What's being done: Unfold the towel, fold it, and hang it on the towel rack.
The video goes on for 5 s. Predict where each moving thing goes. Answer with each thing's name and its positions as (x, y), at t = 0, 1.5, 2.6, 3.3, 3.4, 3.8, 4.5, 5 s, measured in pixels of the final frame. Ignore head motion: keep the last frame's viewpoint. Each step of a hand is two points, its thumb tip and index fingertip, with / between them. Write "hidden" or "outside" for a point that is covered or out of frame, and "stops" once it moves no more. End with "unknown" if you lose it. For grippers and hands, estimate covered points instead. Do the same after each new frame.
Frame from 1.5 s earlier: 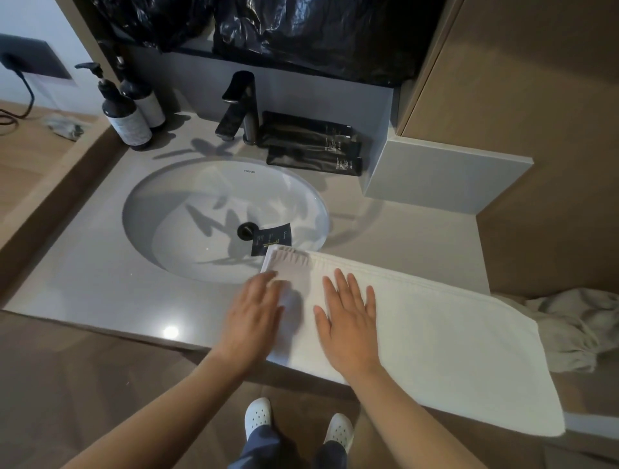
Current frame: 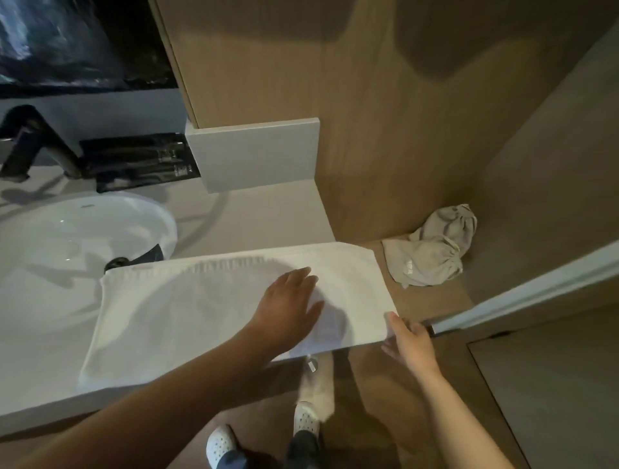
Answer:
white folded hand towel: (237, 305) (271, 311) outside outside outside hidden hidden hidden
left hand: (323, 297)/(315, 270) (375, 232)/(355, 233) unknown
right hand: (387, 315)/(396, 318) (379, 315)/(375, 320) unknown

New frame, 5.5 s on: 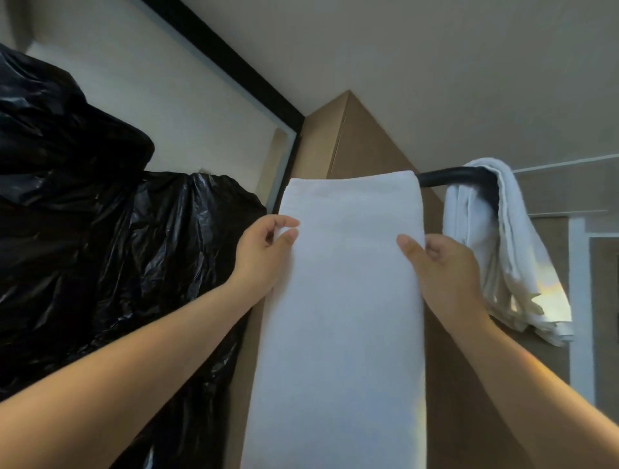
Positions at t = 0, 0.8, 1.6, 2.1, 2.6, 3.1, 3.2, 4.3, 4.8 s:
white folded hand towel: (343, 338) (397, 263) (377, 275) (370, 269) (365, 274) (368, 269) (371, 264) (364, 265) (366, 264)
left hand: (293, 229)/(297, 222) (347, 178)/(351, 179) (343, 199)/(340, 210) (344, 204)/(343, 218) (343, 205)/(343, 219) (341, 194)/(340, 208) (341, 182)/(337, 200) (343, 177)/(342, 195) (336, 194)/(340, 213)
right hand: (403, 235)/(406, 261) (434, 147)/(453, 137) (425, 152)/(442, 165) (416, 156)/(439, 169) (426, 196)/(455, 170) (426, 192)/(424, 171) (428, 180)/(423, 165) (400, 170)/(427, 169) (401, 166)/(431, 167)

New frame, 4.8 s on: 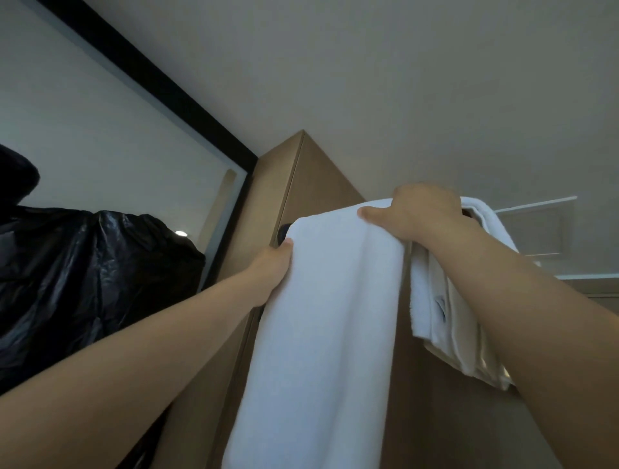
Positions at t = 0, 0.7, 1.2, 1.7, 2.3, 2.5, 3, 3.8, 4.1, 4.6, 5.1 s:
white folded hand towel: (327, 324) (326, 326) (330, 297) (331, 292) (328, 293) (330, 294) (326, 298) (338, 276) (343, 275) (343, 282) (343, 285)
left hand: (288, 237)/(294, 260) (286, 250)/(293, 269) (294, 210)/(293, 229) (298, 215)/(288, 235) (287, 226)/(293, 253) (288, 249)/(293, 267) (292, 249)/(291, 263) (290, 222)/(291, 240) (293, 222)/(292, 241) (288, 223)/(285, 250) (284, 238)/(283, 256)
right hand: (361, 203)/(395, 205) (372, 232)/(406, 201) (384, 205)/(394, 185) (385, 196)/(407, 202) (364, 217)/(396, 210) (364, 215)/(398, 211) (362, 235)/(397, 221) (379, 210)/(404, 208) (386, 193)/(406, 206) (381, 191)/(406, 191) (382, 190)/(402, 199)

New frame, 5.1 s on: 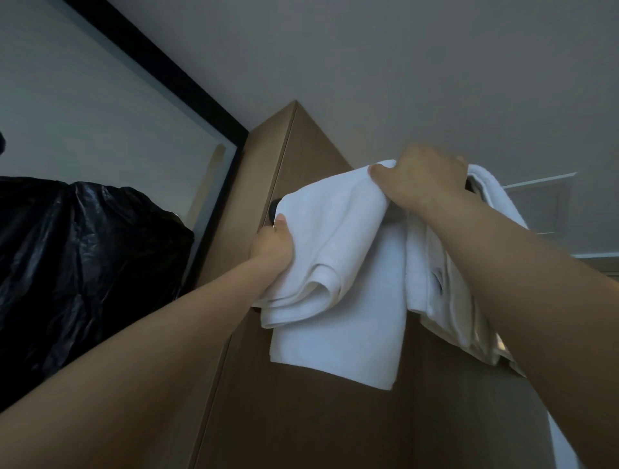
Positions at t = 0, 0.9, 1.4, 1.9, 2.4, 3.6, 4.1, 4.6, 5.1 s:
white folded hand towel: (337, 261) (333, 268) (336, 262) (339, 262) (355, 256) stops
left hand: (275, 213)/(275, 233) (291, 228)/(276, 250) (318, 256)/(310, 231) (337, 260)/(337, 241) (386, 263)/(342, 272) (346, 301)/(332, 317) (365, 313)/(349, 336) (352, 340)/(344, 358) (356, 343)/(347, 354)
right hand: (378, 159)/(399, 170) (349, 199)/(381, 169) (371, 247)/(366, 229) (383, 299)/(381, 270) (418, 311)/(482, 251) (399, 293)/(408, 265) (389, 333)/(391, 301) (391, 339)/(393, 320) (400, 333)/(398, 326)

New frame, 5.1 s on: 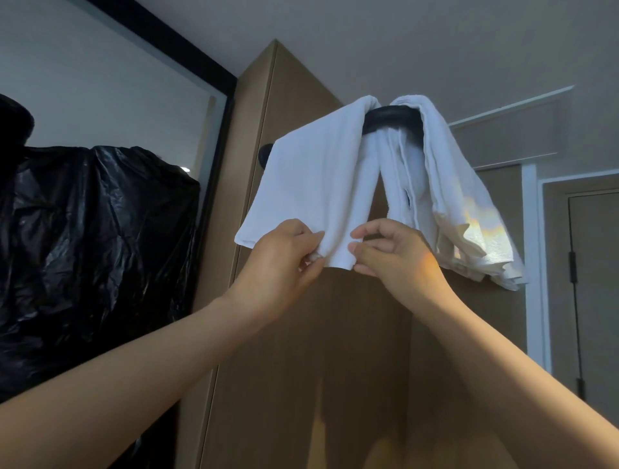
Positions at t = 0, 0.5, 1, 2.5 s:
left hand: (317, 252)/(311, 259) (265, 241)/(266, 235) (273, 243)/(286, 255) (280, 242)/(286, 246)
right hand: (351, 243)/(350, 238) (344, 242)/(354, 246) (340, 243)/(345, 247) (332, 242)/(359, 232)

